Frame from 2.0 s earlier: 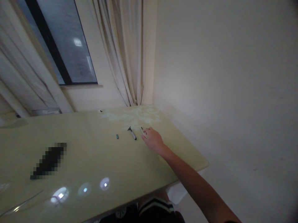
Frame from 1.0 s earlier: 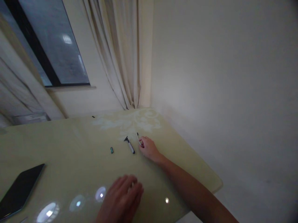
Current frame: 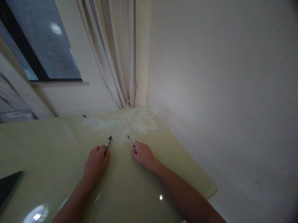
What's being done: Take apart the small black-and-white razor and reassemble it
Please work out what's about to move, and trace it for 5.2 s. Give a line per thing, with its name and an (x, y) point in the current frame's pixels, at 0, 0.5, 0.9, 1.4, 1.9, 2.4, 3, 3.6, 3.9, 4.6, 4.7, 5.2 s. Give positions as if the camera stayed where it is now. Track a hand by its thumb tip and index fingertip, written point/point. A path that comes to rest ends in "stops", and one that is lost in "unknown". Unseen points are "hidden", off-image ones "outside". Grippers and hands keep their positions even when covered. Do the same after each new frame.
white toothbrush with dark bristles: (132, 144) (149, 137) (163, 134) (163, 130) stops
black-and-white razor handle: (108, 146) (120, 146) (149, 138) (152, 141) (154, 135) (154, 135) (154, 134) (154, 135) (154, 134) (156, 137) stops
dark green razor cartridge: (101, 154) (101, 154) (101, 154) (101, 154) (102, 151) (107, 152) (148, 138) stops
dark green razor cartridge: (110, 138) (121, 138) (147, 132) (151, 132) stops
left hand: (107, 150)/(106, 149) (120, 149)/(116, 154) (150, 139)/(147, 142) (140, 144)/(137, 146) (105, 148)/(105, 150) (108, 152)/(108, 152) (148, 139)/(147, 136) (148, 139)/(147, 136) (148, 139)/(146, 135) (140, 158)/(130, 168) (140, 158)/(130, 168) (142, 152)/(143, 153)
right hand: (134, 151)/(134, 148) (150, 140)/(149, 139) (166, 137)/(164, 136) (153, 136)/(156, 137) (154, 137)/(155, 137) (154, 136)/(155, 137) (155, 136)/(155, 136) (154, 136)/(155, 136) (155, 135)/(156, 135) (161, 133)/(160, 136) stops

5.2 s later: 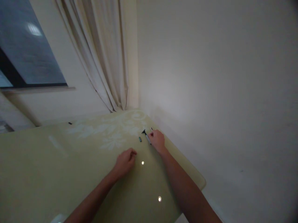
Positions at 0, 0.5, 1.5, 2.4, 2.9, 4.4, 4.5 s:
white toothbrush with dark bristles: (153, 130) (153, 130) (153, 130) (153, 130) (107, 147) (105, 152) (105, 152)
black-and-white razor handle: (148, 138) (147, 136) (146, 136) (95, 159) (91, 159) (118, 168) (118, 168)
dark green razor cartridge: (140, 139) (140, 139) (121, 149) (79, 162) hidden (75, 166) (75, 166)
dark green razor cartridge: (143, 131) (144, 131) (142, 132) (92, 149) (88, 150) (105, 168) (105, 168)
left hand: (134, 155)/(135, 155) (141, 141)/(140, 137) (121, 151)/(122, 147) (80, 165)/(81, 160) (97, 160)/(90, 170) (108, 172)/(111, 160) (108, 173)/(110, 162)
right hand: (151, 134)/(151, 136) (147, 136)/(150, 138) (146, 136)/(148, 138) (137, 135)/(139, 134) (114, 150)/(113, 147) (113, 164)/(116, 176) (113, 164)/(117, 175)

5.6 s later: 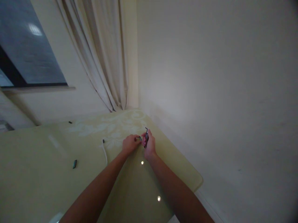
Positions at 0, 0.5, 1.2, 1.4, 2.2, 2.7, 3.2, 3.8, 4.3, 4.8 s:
black-and-white razor handle: (147, 138) (137, 144) (123, 154) (121, 159) (121, 170) (119, 167) (119, 164) stops
dark green razor cartridge: (75, 164) (75, 164) (103, 164) (110, 169) (109, 174) (107, 171) (104, 165) stops
left hand: (140, 140)/(139, 137) (86, 163)/(84, 155) (104, 168)/(103, 158) (113, 174)/(112, 161) (112, 168)/(116, 172) (112, 170)/(116, 164) (108, 170)/(110, 158) stops
right hand: (149, 128)/(143, 136) (136, 134)/(132, 144) (115, 158)/(115, 160) (111, 167)/(112, 168) (113, 177)/(109, 171) (113, 175)/(109, 166) (114, 167)/(112, 166) (114, 167)/(111, 166) stops

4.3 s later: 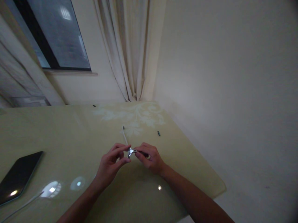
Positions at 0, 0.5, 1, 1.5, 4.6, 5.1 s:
black-and-white razor handle: (139, 152) (139, 153) (139, 153) (138, 154) (167, 136) (167, 136)
dark green razor cartridge: (129, 153) (128, 153) (128, 153) (129, 154) (163, 128) (163, 128)

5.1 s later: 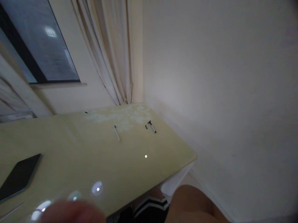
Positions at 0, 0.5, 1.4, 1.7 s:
white toothbrush with dark bristles: (117, 134) (116, 133) (155, 122) (157, 125)

